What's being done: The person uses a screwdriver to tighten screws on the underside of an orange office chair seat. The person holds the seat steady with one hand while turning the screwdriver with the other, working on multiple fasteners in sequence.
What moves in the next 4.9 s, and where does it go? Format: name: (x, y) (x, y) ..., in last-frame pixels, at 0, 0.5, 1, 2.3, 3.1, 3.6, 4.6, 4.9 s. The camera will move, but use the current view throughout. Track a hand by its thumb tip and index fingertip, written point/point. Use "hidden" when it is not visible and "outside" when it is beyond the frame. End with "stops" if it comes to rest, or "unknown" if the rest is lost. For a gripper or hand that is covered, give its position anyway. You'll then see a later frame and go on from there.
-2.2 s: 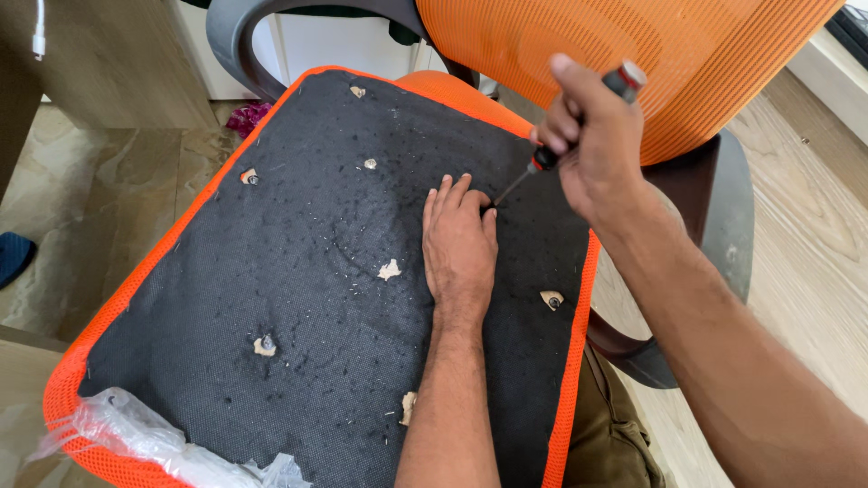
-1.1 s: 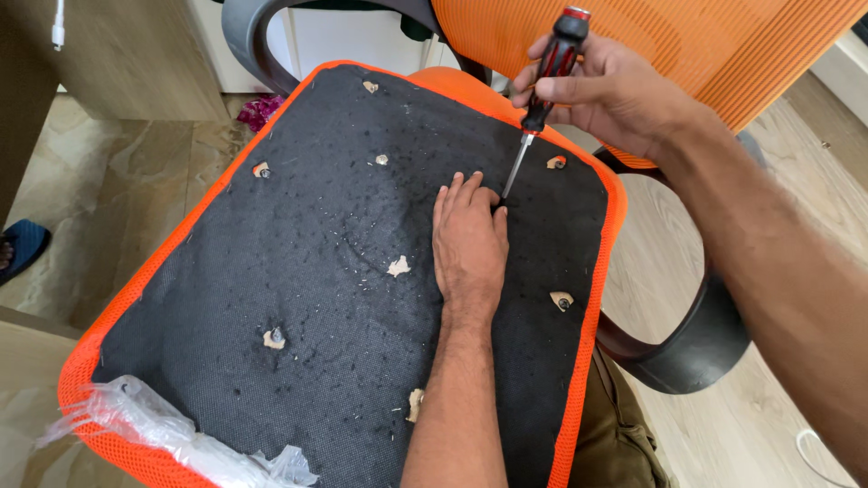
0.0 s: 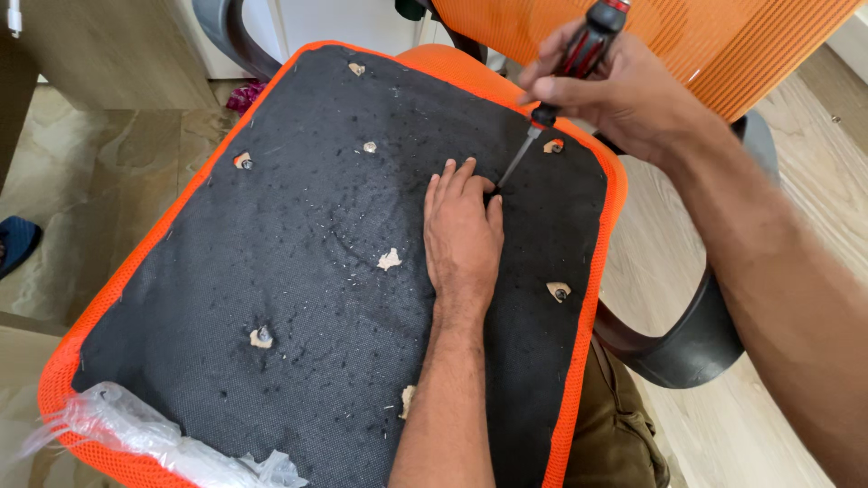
right hand: (551, 93)/(547, 55) (562, 101)/(546, 62) (554, 96)/(546, 63) (586, 32)/(580, 91) (560, 25)/(596, 87) (553, 25)/(592, 85) (526, 37)/(539, 77) (564, 13)/(558, 36)

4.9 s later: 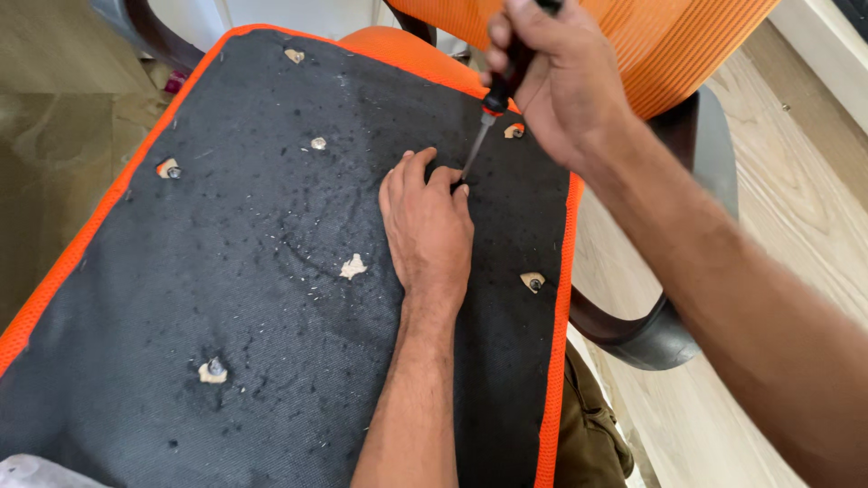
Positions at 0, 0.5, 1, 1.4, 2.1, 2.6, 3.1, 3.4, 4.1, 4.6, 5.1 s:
red and black screwdriver: (502, 89) (495, 94) (512, 94) (511, 92) (503, 93) (513, 92) (507, 92) (515, 90) (516, 95) (521, 98) (521, 103)
right hand: outside/(517, 19) (476, 73)/(495, 46) (506, 84)/(509, 49) (513, 74)/(515, 39) (518, 74)/(509, 34) (518, 63)/(519, 29) (530, 79)/(521, 31) (529, 71)/(529, 28) (516, 77)/(527, 40) (516, 80)/(517, 61) (525, 86)/(521, 64)

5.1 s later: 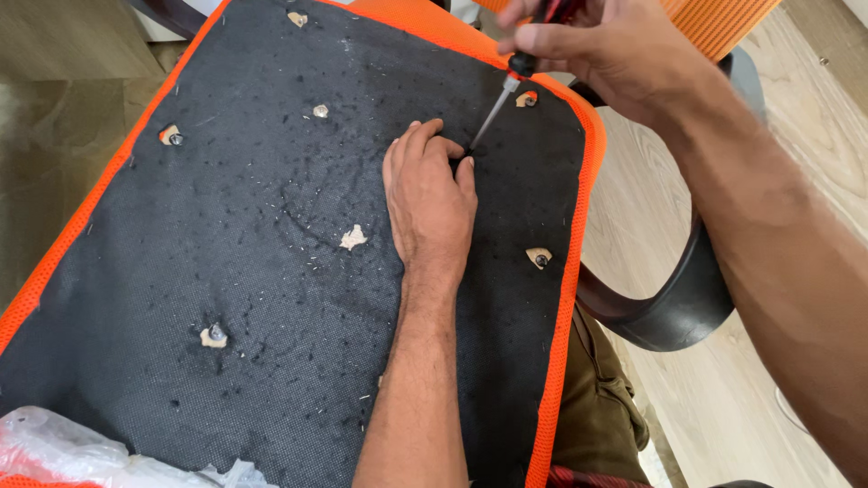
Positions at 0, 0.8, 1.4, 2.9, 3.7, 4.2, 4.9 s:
red and black screwdriver: (525, 58) (522, 51) (512, 68) (514, 60) (506, 61) (502, 46) (499, 48)
right hand: (529, 39)/(525, 14) (529, 33)/outside (532, 54)/(521, 39) outside outside (498, 13)/outside (507, 32)/outside

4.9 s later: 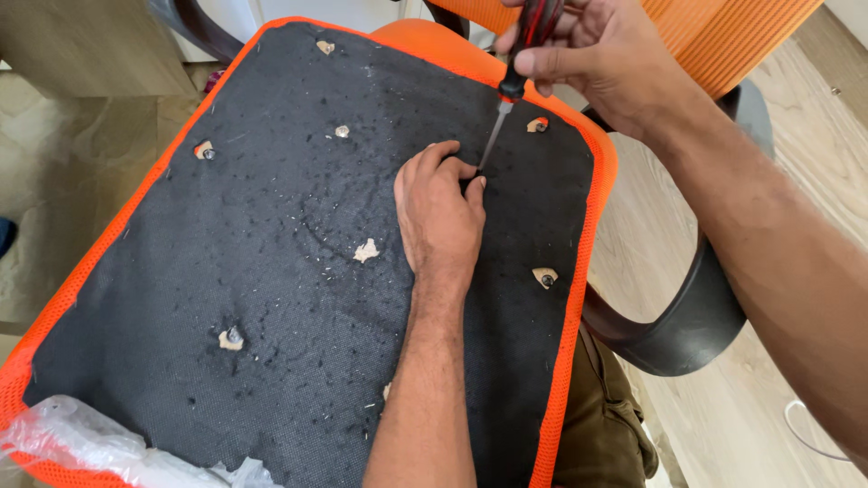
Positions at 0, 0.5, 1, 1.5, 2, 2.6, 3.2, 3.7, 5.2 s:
red and black screwdriver: (514, 80) (519, 79) (524, 80) (523, 73) (524, 76) (536, 85) (530, 79) (526, 74) (554, 96)
right hand: (522, 66)/(516, 14) (531, 64)/(524, 21) (529, 57)/(527, 16) (527, 62)/(523, 17) (533, 67)/(525, 20) (534, 76)/(530, 34) (536, 65)/(539, 24) (545, 62)/(537, 16) (554, 91)/(561, 55)

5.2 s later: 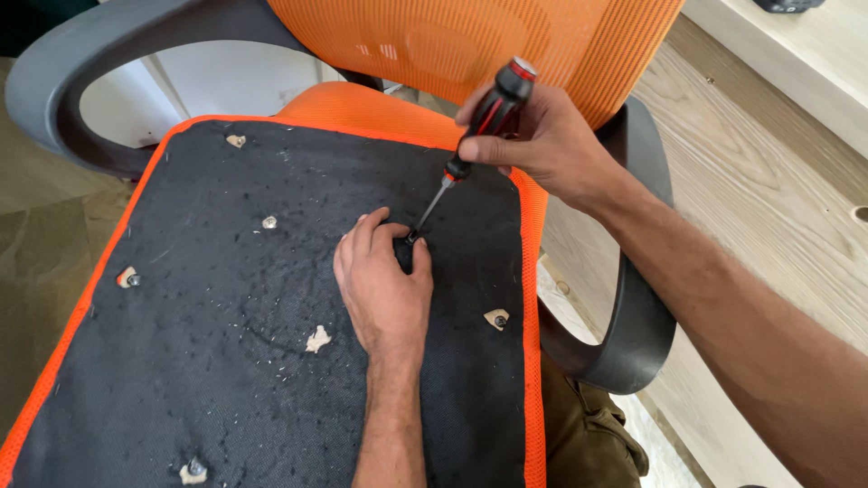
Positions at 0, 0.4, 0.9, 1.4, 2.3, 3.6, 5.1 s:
right hand: (464, 152)/(463, 119) (464, 145)/(463, 109) (465, 138)/(465, 103) (466, 144)/(463, 95) (463, 132)/(465, 98) (480, 148)/(464, 104) (467, 120)/(461, 91)

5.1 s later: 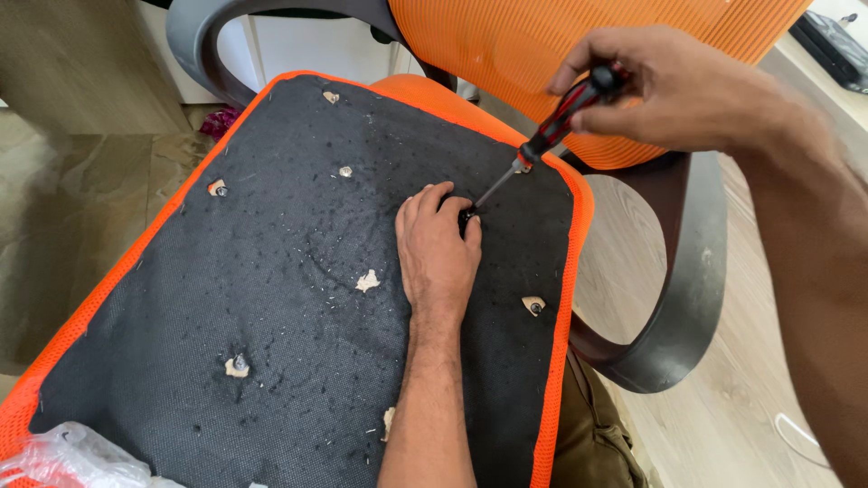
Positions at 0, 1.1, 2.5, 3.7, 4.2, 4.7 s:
right hand: (560, 114)/(558, 88) (544, 97)/(562, 87) (556, 84)/(584, 93) (550, 84)/(576, 90) (557, 86)/(591, 88) (545, 102)/(562, 78)

